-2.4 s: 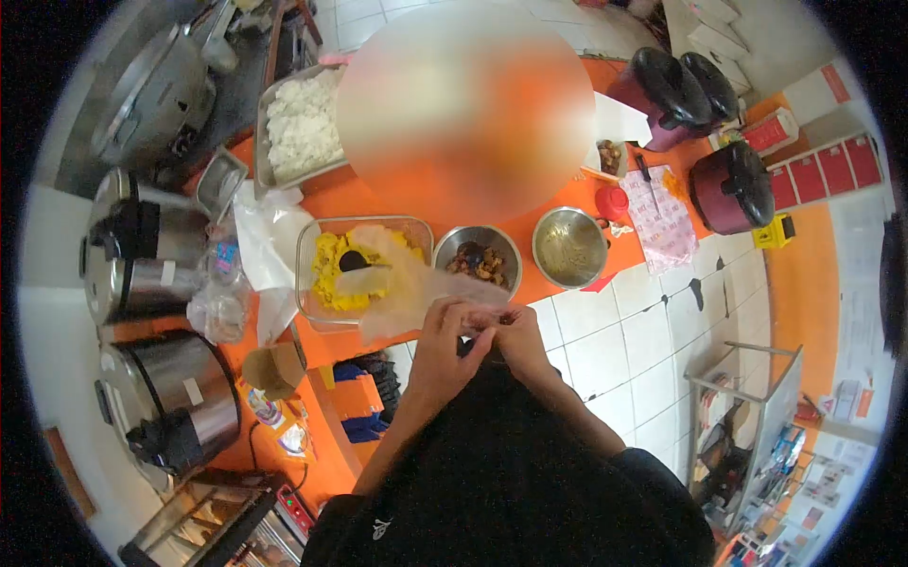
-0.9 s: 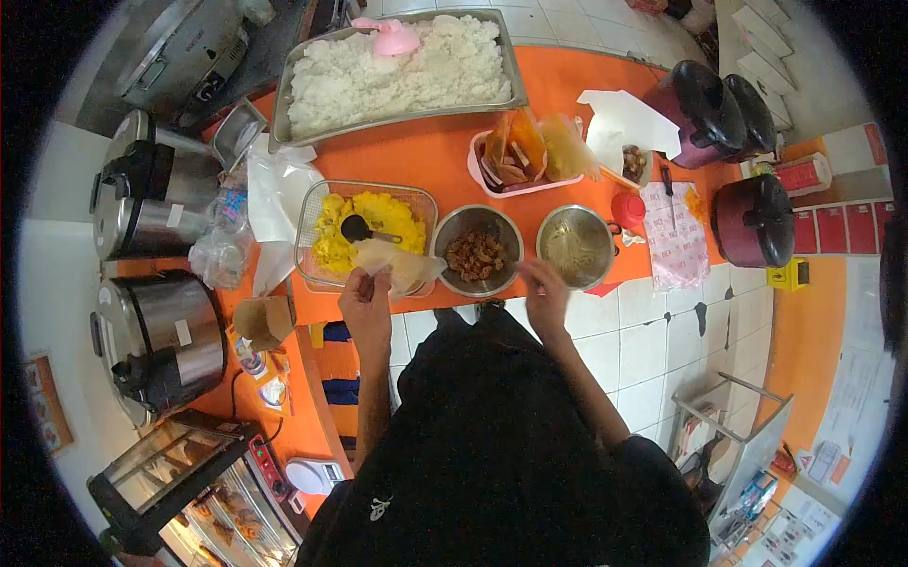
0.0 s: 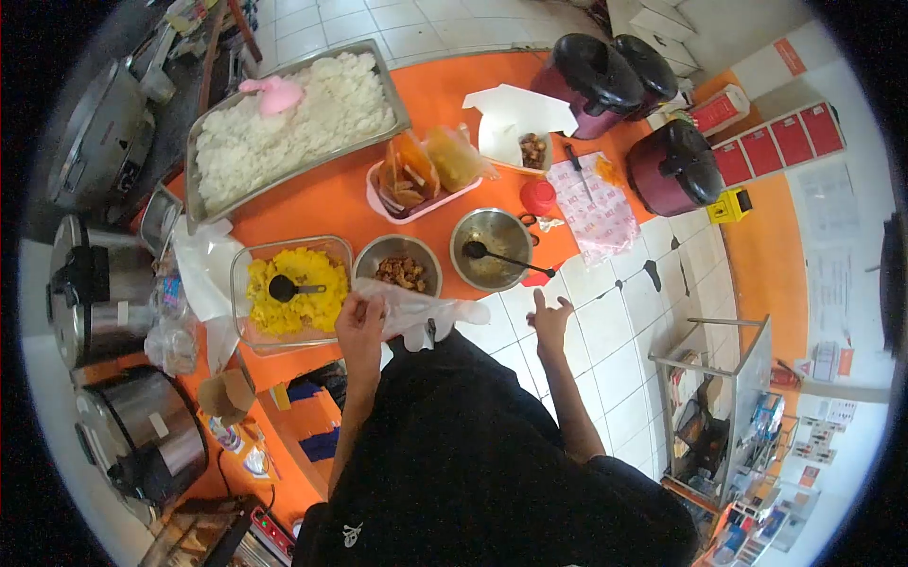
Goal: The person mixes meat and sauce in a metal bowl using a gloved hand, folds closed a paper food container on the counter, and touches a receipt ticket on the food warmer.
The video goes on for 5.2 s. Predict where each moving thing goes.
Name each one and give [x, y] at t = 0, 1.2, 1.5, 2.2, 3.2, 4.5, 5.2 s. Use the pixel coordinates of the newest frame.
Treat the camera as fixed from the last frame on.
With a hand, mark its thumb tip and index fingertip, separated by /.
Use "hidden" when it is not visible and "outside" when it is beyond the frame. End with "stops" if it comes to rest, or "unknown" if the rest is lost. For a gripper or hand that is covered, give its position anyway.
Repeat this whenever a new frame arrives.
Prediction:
left hand: [380, 299]/[380, 300] [383, 299]/[385, 295] [401, 307]/[403, 311] [397, 305]/[400, 307] [480, 338]/[475, 326] [388, 316]/[381, 305] [382, 313]/[380, 308]
right hand: [536, 293]/[551, 299] [449, 301]/[457, 287] [405, 323]/[409, 300] [412, 312]/[416, 300] [398, 313]/[374, 309] [399, 283]/[383, 267] [388, 294]/[371, 274]

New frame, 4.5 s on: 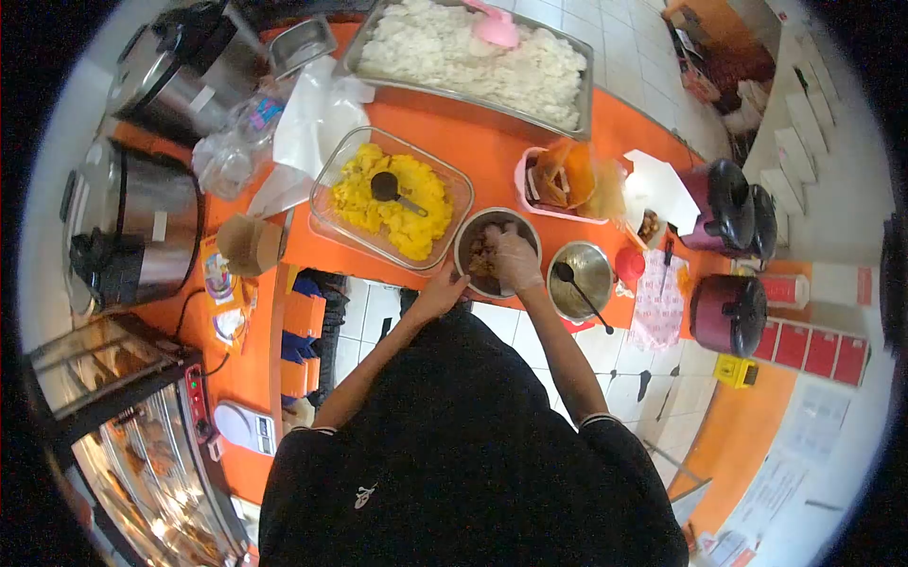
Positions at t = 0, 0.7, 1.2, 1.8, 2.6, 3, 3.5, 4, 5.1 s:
right hand: [497, 257]/[491, 234] [487, 260]/[484, 233] [497, 256]/[490, 235] [498, 261]/[498, 234] [488, 267]/[492, 235] [504, 259]/[499, 233] [493, 267]/[487, 238] [516, 266]/[504, 251] [493, 270]/[488, 247]

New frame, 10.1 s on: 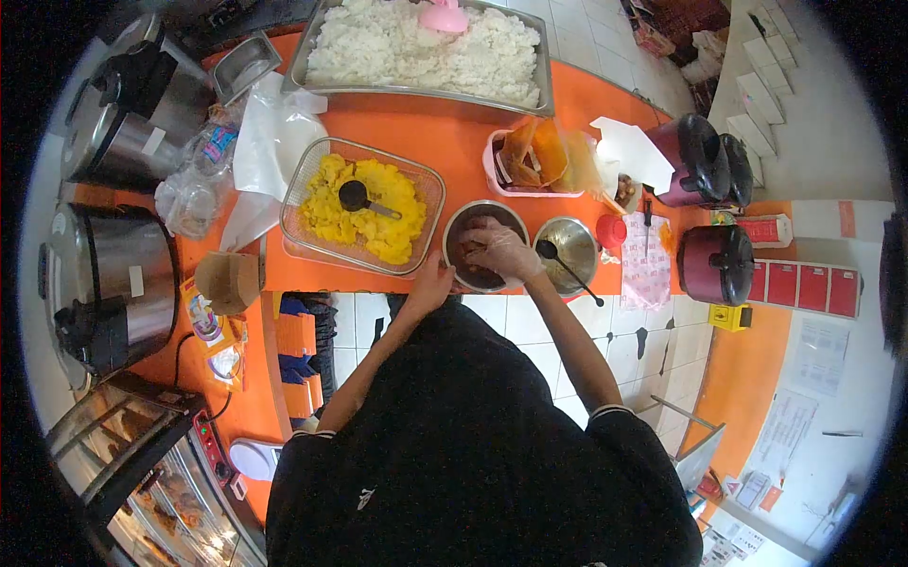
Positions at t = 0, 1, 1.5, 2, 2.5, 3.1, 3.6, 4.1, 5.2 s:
right hand: [476, 251]/[470, 237] [482, 257]/[477, 236] [485, 259]/[474, 232] [487, 258]/[472, 233] [484, 246]/[479, 229] [478, 247]/[476, 217] [481, 263]/[469, 249] stops

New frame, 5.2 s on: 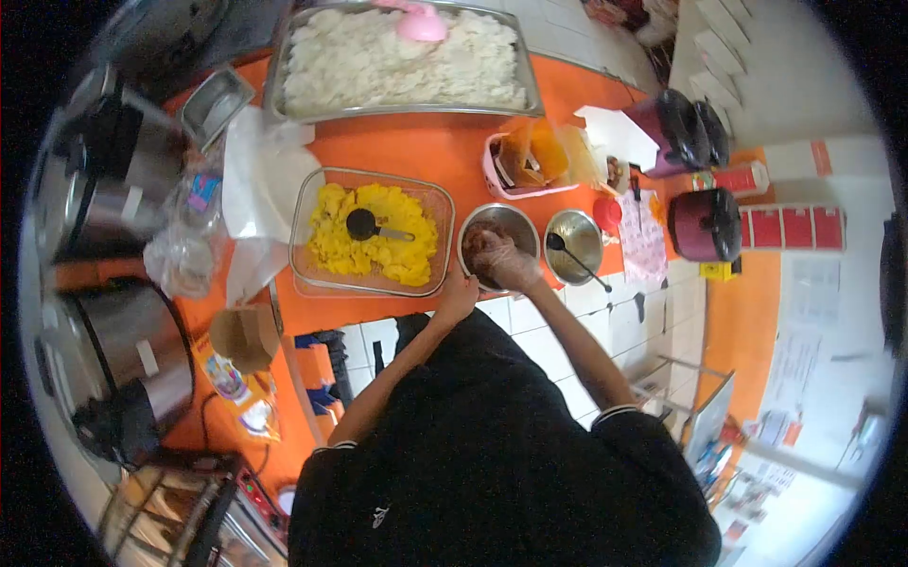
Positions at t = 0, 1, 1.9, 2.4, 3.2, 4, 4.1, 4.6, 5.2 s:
metal mixing bowl of meat: [498, 247] [490, 247] [639, 163] [662, 149] [644, 154] stops
left hand: [473, 277]/[462, 261] [474, 283]/[470, 265] [630, 183]/[618, 169] [651, 162]/[644, 150] [632, 169]/[623, 153] [644, 165]/[636, 153] stops
right hand: [487, 272]/[478, 259] [491, 264]/[479, 245] [644, 170]/[638, 164] [656, 162]/[645, 153] [627, 164]/[619, 152] [646, 162]/[638, 157] [644, 171]/[634, 163] [643, 157]/[635, 155] [652, 169]/[646, 147]

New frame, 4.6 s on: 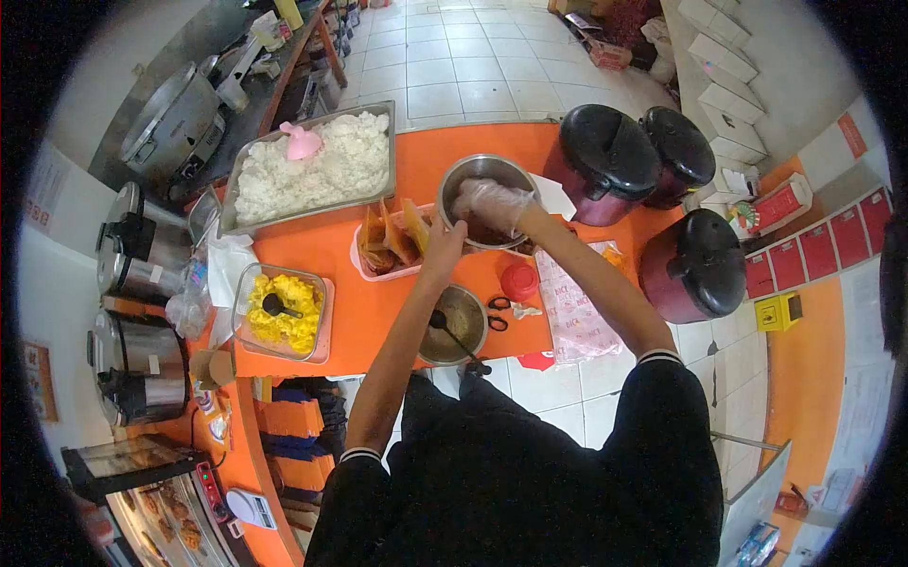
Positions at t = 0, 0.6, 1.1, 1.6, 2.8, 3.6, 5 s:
metal mixing bowl of meat: [490, 201] [480, 201] [484, 204] [480, 196] [468, 185] [469, 183] [458, 176]
left hand: [462, 223]/[458, 207] [458, 224]/[454, 206] [461, 220]/[462, 209] [456, 218]/[453, 204] [449, 203]/[451, 194] [447, 200]/[445, 191] [439, 196]/[433, 182]
right hand: [479, 205]/[473, 206] [488, 217]/[459, 193] [477, 212]/[460, 209] [474, 213]/[455, 207] [457, 180]/[455, 167] [467, 207]/[453, 196] [454, 177]/[448, 165]

